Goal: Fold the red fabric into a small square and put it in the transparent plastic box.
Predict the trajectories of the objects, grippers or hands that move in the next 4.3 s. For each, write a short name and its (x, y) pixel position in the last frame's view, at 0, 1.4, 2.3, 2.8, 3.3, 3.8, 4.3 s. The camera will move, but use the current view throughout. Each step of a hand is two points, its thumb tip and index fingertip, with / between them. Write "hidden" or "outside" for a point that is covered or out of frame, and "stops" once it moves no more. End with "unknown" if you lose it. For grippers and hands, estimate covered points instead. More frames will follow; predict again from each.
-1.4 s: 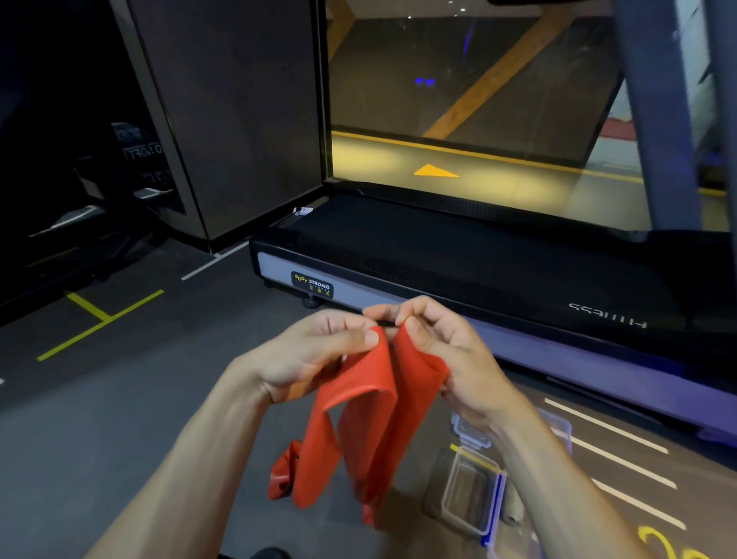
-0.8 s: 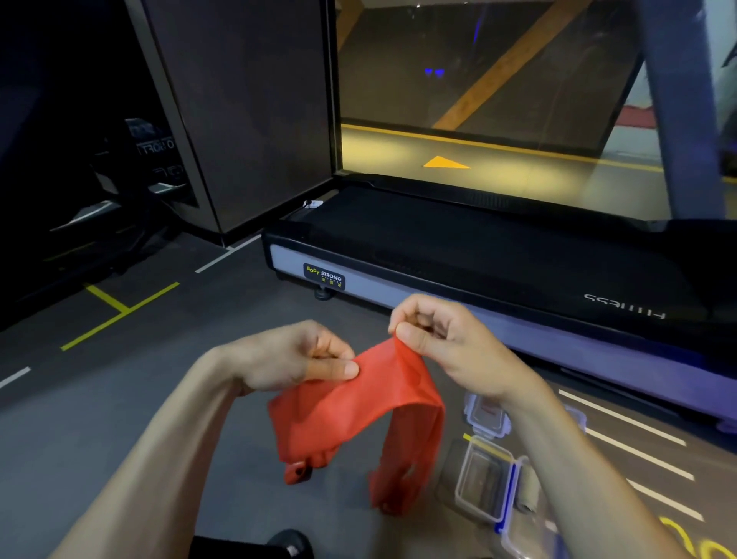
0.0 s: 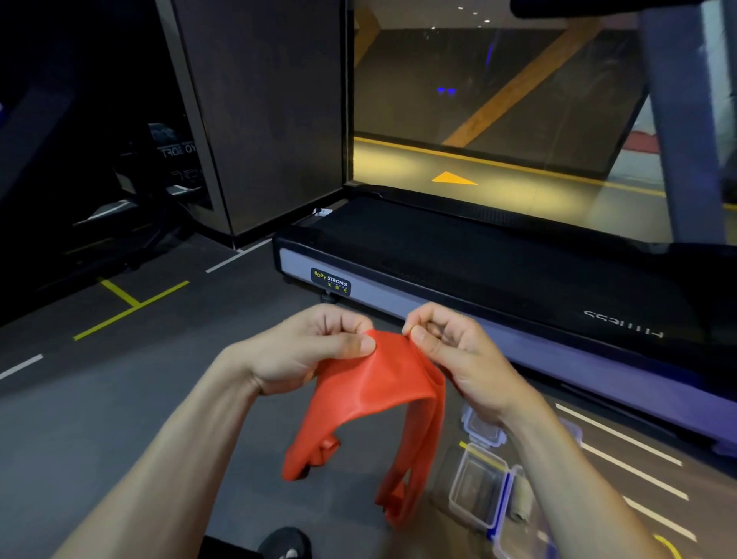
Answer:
long red fabric band: (380, 398) (386, 389) (349, 400) (372, 384) (370, 387) (353, 399) (358, 379)
left hand: (376, 349)/(353, 359) (358, 349)/(353, 358) (362, 349)/(349, 359) (345, 335)/(342, 336) (346, 337)/(342, 338) (356, 347)/(349, 348) (349, 325)/(344, 306)
right hand: (410, 330)/(405, 335) (405, 320)/(403, 327) (366, 336)/(364, 342) (380, 328)/(379, 334) (379, 334)/(378, 340) (358, 342)/(355, 346) (370, 330)/(366, 332)

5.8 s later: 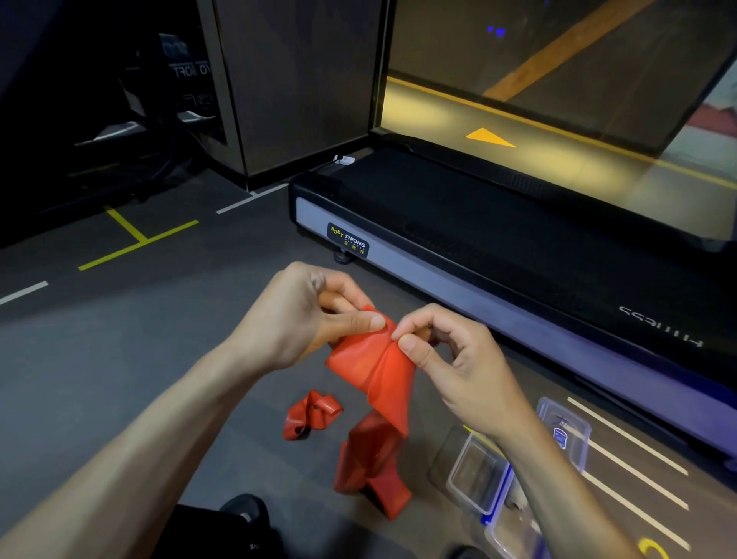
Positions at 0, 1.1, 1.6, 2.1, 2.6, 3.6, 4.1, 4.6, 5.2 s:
long red fabric band: (382, 398) (363, 412) (370, 410) (373, 413) (372, 413) (397, 399) (393, 413) (385, 423) (387, 320)
left hand: (385, 322)/(372, 319) (373, 334)/(365, 334) (374, 331)/(373, 331) (379, 334)/(379, 335) (373, 335)/(378, 332) (389, 324)/(391, 330) (396, 317)/(409, 324) (397, 304)/(402, 325) (399, 121)/(382, 145)
right hand: (401, 339)/(396, 342) (379, 347)/(377, 352) (391, 340)/(386, 345) (394, 326)/(389, 322) (390, 323)/(389, 313) (441, 285)/(437, 291) (427, 275)/(424, 282) (421, 277)/(421, 285) (488, 148)/(481, 153)

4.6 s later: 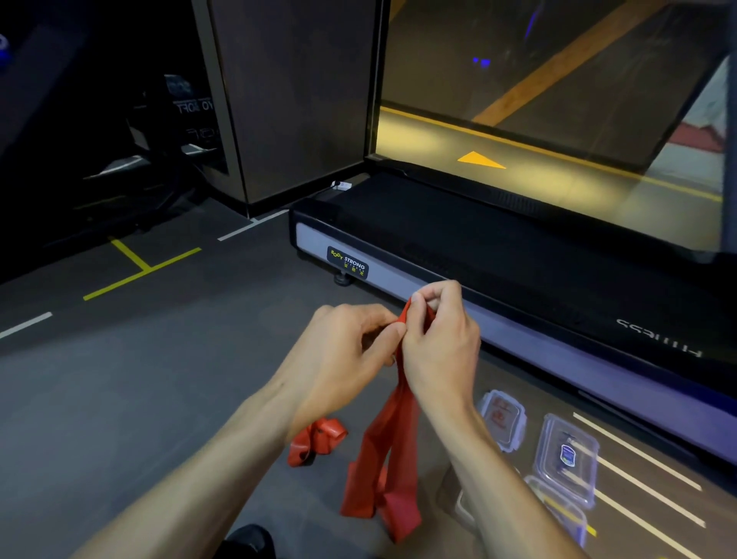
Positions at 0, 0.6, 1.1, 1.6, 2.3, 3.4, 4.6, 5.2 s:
long red fabric band: (391, 438) (391, 336) (463, 121) (517, 88) (511, 148) (533, 210) (531, 212) (517, 213)
left hand: (399, 322)/(404, 342) (395, 159)/(381, 180) unknown
right hand: (420, 296)/(421, 303) (475, 178)/(470, 184) unknown

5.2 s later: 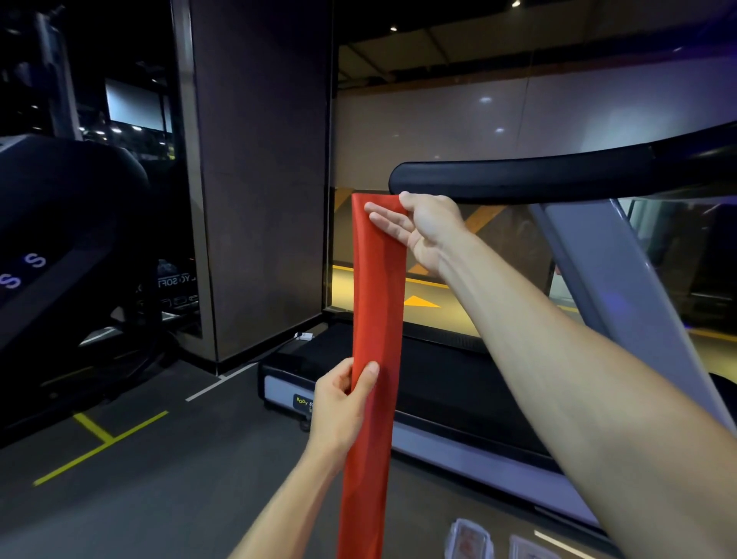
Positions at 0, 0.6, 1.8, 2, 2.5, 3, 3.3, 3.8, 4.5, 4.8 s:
long red fabric band: (375, 375) (378, 376) (386, 376) (383, 378) (365, 377) (364, 380) (359, 421) (361, 441) (361, 435) (365, 442)
left hand: (374, 363)/(382, 366) (363, 381)/(366, 375) (370, 374)/(370, 388) (365, 376)/(362, 393) (347, 370)/(345, 385) (331, 349)/(345, 355) (352, 340)/(340, 335) (348, 343)/(342, 331) (356, 356)/(353, 343) (360, 359)/(356, 346)
right hand: (400, 201)/(397, 196) (396, 204)/(394, 199) (414, 200)/(409, 195) (416, 204)/(411, 199) (408, 199)/(404, 196) (415, 227)/(409, 244) (376, 476)/(381, 486) (378, 367)/(375, 372) (384, 380)/(382, 388) (381, 386)/(380, 395)

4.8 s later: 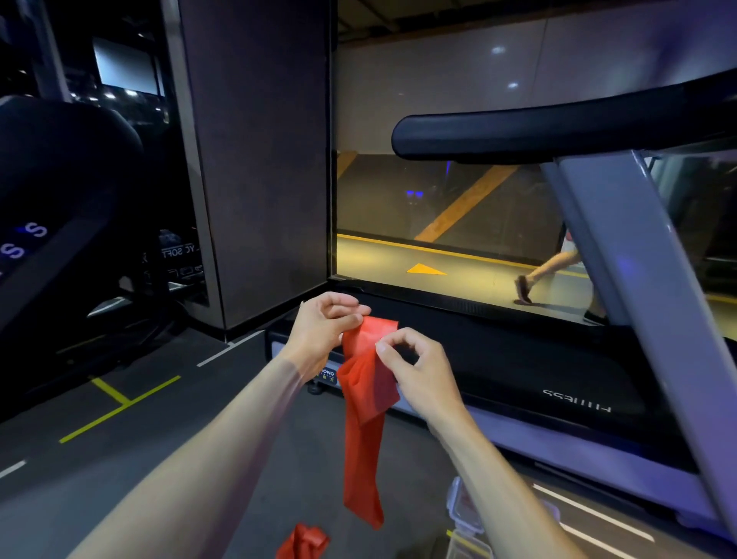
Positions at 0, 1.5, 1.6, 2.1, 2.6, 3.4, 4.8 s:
long red fabric band: (366, 401) (389, 402) (391, 407) (393, 385) (392, 374) (406, 378) (408, 380)
left hand: (361, 320)/(356, 307) (384, 328)/(384, 306) (383, 324)/(386, 303) (371, 340)/(362, 334) (396, 371)/(375, 367) (395, 371)/(391, 370) (400, 359)/(390, 347)
right hand: (382, 346)/(381, 355) (419, 313)/(414, 319) (418, 316)/(414, 320) (424, 286)/(420, 290) (424, 269)/(419, 274) (434, 274)/(427, 281) (429, 279)/(425, 283)

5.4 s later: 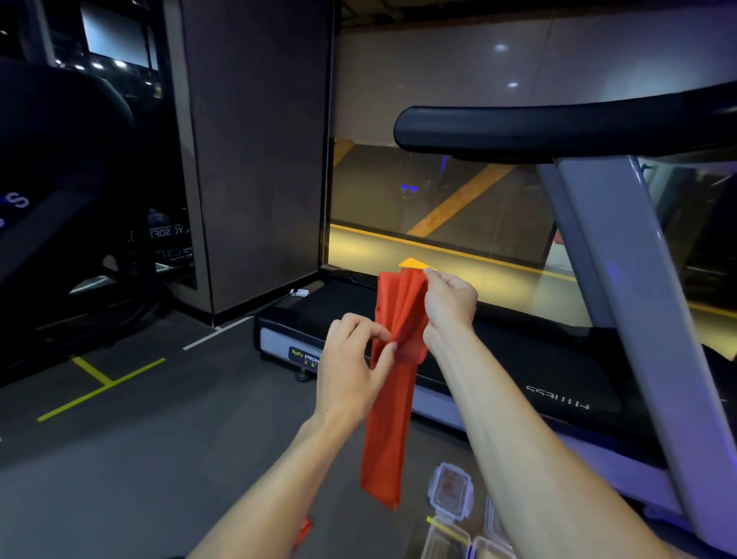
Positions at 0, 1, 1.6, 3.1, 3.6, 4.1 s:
long red fabric band: (396, 371) (392, 367) (404, 344) (384, 345) (379, 354) (379, 352)
left hand: (389, 346)/(388, 342) (384, 352)/(376, 342) (350, 335)/(350, 328) (386, 336)/(383, 316) (393, 340)/(400, 335) (394, 345)/(399, 340)
right hand: (428, 271)/(421, 274) (429, 270)/(428, 272) (431, 246)/(430, 250) (408, 234)/(405, 236) (396, 234)/(391, 242) (398, 241)/(392, 247)

